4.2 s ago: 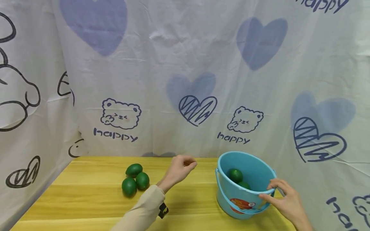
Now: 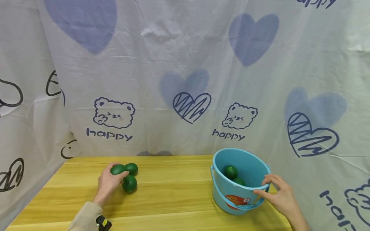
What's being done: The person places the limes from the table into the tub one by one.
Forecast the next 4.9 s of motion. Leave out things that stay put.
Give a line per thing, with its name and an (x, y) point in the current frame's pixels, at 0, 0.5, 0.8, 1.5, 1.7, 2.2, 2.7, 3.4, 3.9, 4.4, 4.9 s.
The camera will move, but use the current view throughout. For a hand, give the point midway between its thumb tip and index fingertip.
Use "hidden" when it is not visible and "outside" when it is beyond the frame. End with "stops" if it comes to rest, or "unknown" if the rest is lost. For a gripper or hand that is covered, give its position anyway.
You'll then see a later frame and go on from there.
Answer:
green lime: (119, 171) (130, 167) (138, 163) (154, 158) (160, 155) (179, 155) (197, 154) (216, 156) (222, 159) hidden hidden
left hand: (126, 165) (138, 162) (146, 158) (162, 154) (167, 152) (186, 152) (201, 153) (217, 155) (221, 156) (222, 157) (219, 158)

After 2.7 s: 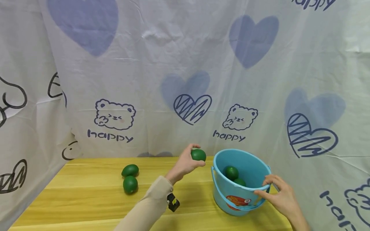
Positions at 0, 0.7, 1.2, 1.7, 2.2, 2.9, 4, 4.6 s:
green lime: (198, 155) (216, 157) (223, 160) hidden hidden hidden hidden hidden
left hand: (201, 154) (218, 156) (222, 157) (222, 158) (220, 159) (202, 161) (163, 171) (143, 173)

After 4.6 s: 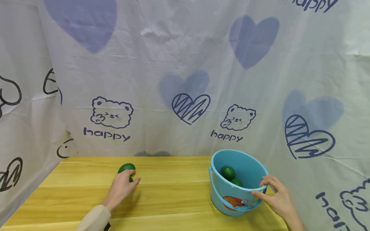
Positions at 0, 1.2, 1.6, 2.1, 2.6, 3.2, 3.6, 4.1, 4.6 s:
green lime: (131, 180) (127, 183) (127, 183) (126, 179) (132, 174) (142, 171) (153, 170) (168, 169) (180, 169)
left hand: (140, 172) (131, 178) (130, 177) (133, 172) (138, 169) (149, 165) (160, 166) (173, 165) (183, 166)

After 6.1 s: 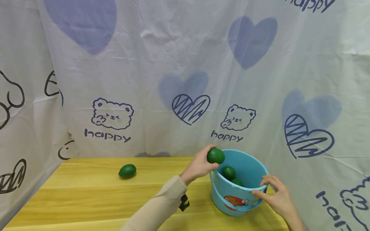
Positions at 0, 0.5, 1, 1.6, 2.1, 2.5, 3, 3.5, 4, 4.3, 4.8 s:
green lime: (216, 156) (224, 156) (228, 173) stops
left hand: (215, 154) (223, 153) (221, 152) (214, 153) (197, 156) (183, 160) (164, 164) (141, 159) (127, 161) (127, 163) (132, 166)

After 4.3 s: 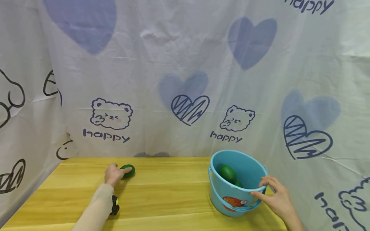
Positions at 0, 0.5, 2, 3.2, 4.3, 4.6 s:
green lime: (128, 171) (129, 170) (140, 164) (176, 155) (207, 152) (213, 153)
left hand: (126, 164) (131, 166) (145, 162) (179, 153) (208, 151) (213, 151)

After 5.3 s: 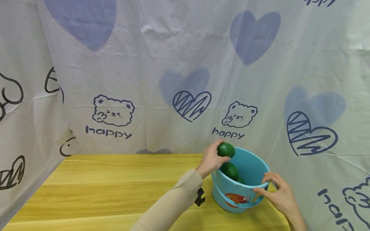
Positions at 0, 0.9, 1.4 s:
green lime: (226, 151) (247, 177) (247, 177)

